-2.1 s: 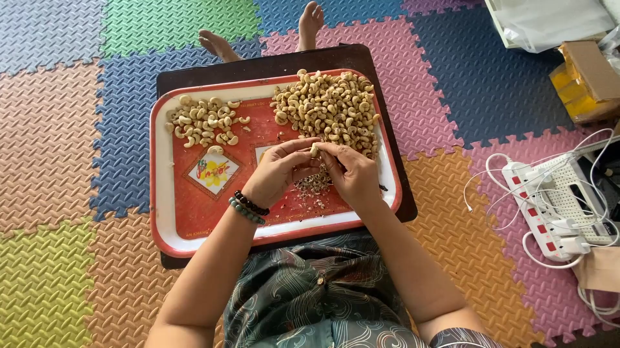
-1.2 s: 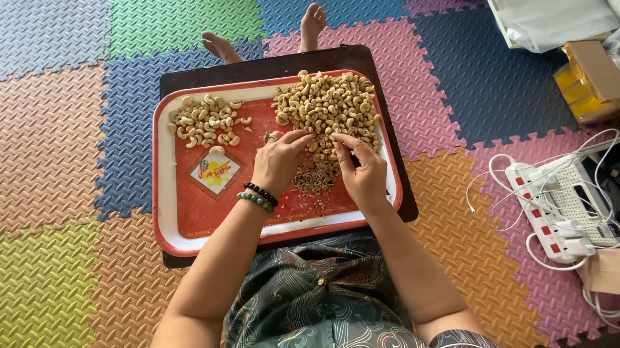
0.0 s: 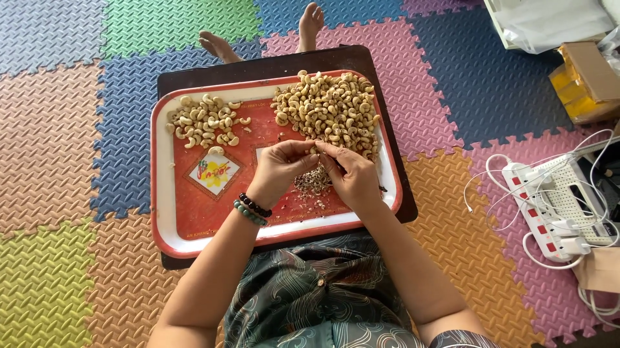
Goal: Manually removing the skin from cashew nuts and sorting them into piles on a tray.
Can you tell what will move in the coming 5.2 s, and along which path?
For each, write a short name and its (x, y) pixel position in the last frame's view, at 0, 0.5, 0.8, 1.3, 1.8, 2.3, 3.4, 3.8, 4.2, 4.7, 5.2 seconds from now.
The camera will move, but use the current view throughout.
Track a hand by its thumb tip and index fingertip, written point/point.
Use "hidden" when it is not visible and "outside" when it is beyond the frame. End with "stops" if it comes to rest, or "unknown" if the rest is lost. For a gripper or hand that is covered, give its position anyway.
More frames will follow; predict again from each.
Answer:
left hand: (315, 156)/(313, 142) (319, 157)/(314, 143) (318, 160)/(312, 144) (318, 157)/(312, 145) (317, 158)/(312, 144) (304, 143)/(309, 138) (308, 145)/(312, 142) (309, 145)/(313, 142) (309, 147)/(311, 146) (301, 140)/(306, 143) (306, 145)/(310, 141)

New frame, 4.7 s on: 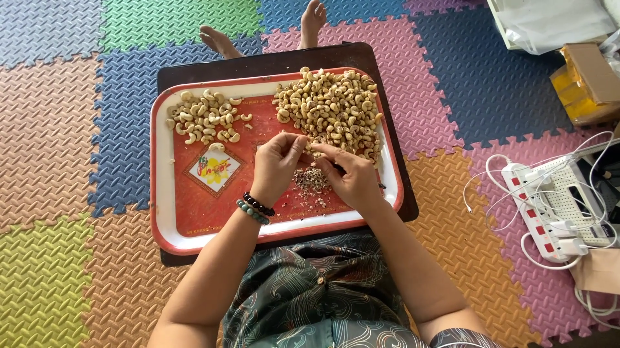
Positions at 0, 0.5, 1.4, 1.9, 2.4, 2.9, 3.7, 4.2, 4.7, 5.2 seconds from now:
cashew nut: (307, 144) (315, 144) stops
left hand: (301, 138)/(306, 141) (306, 143)/(311, 139) (316, 152)/(312, 142) (314, 146)/(315, 135) (313, 150)/(313, 136) (316, 151)/(313, 143) (315, 150)/(313, 138) (314, 151)/(315, 142) (318, 153)/(314, 141) (307, 142)/(314, 143)
right hand: (318, 161)/(313, 146) (324, 151)/(319, 140) (319, 155)/(314, 143) (332, 148)/(328, 135) (323, 154)/(319, 139) (326, 154)/(319, 145) (326, 153)/(318, 144) (323, 153)/(317, 147) (322, 156)/(319, 145) (335, 148)/(330, 139)

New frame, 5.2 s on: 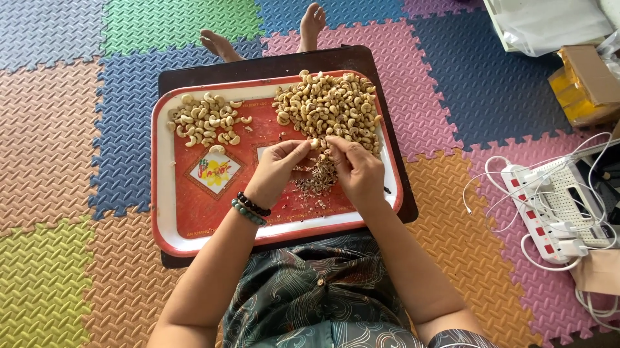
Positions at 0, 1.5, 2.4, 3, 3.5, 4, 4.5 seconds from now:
right hand: (334, 149)/(329, 140) (325, 156)/(322, 144) (323, 158)/(319, 145) (321, 155)/(315, 147) (328, 153)/(323, 141) (321, 157)/(317, 144) (325, 154)/(321, 139)

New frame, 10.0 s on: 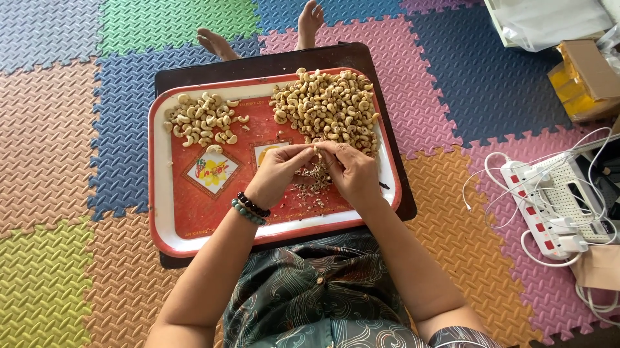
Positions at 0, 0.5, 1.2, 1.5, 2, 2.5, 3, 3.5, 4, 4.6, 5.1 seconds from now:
small dark peeling knife: (342, 166) (342, 166) (345, 163) (353, 158) (354, 157) (352, 158) (344, 164) stops
left hand: (310, 149)/(316, 144) (307, 148)/(314, 142) (310, 150)/(317, 145) (307, 145)/(312, 144) (235, 116)/(207, 110) (311, 147)/(311, 137) (310, 150)/(310, 136) (311, 150)/(309, 131) (312, 156)/(312, 140) (304, 151)/(308, 146) (309, 156)/(308, 139)
right hand: (322, 151)/(317, 144) (321, 153)/(317, 144) (327, 149)/(322, 142) (338, 143)/(334, 130) (339, 142)/(335, 130) (337, 145)/(334, 131) (325, 153)/(320, 140) (322, 153)/(319, 138) (317, 157)/(318, 142) (317, 157)/(314, 150) (318, 159)/(316, 144)

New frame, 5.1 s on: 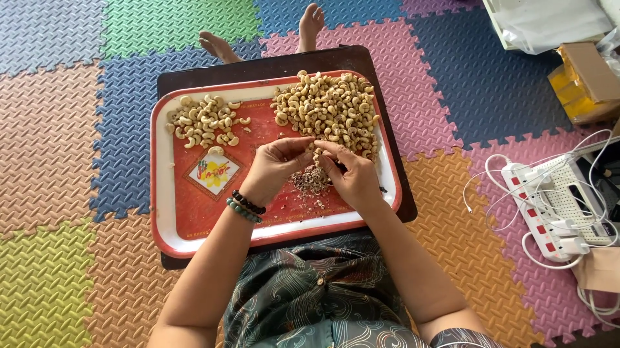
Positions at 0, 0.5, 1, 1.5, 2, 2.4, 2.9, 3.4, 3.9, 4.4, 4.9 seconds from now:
cashew nut: (312, 146) (312, 150) (312, 148) (315, 145) (313, 149) (312, 150) (315, 144) (315, 148) (310, 145) (241, 114) hidden
left hand: (310, 156)/(309, 140) (310, 156)/(310, 144) (307, 149)/(311, 147) (310, 153)/(308, 138) (317, 160)/(311, 141) (316, 156)/(310, 147) (310, 148)/(310, 141) (310, 149)/(309, 146) (301, 136)/(307, 143) (236, 115)/(242, 121) (307, 140)/(305, 135)
right hand: (318, 159)/(317, 144) (317, 159)/(310, 149) (320, 157)/(314, 150) (324, 153)/(318, 143) (317, 158)/(314, 143) (318, 158)/(313, 149) (323, 156)/(320, 140) (320, 159)/(317, 144) (329, 149)/(325, 140) stops

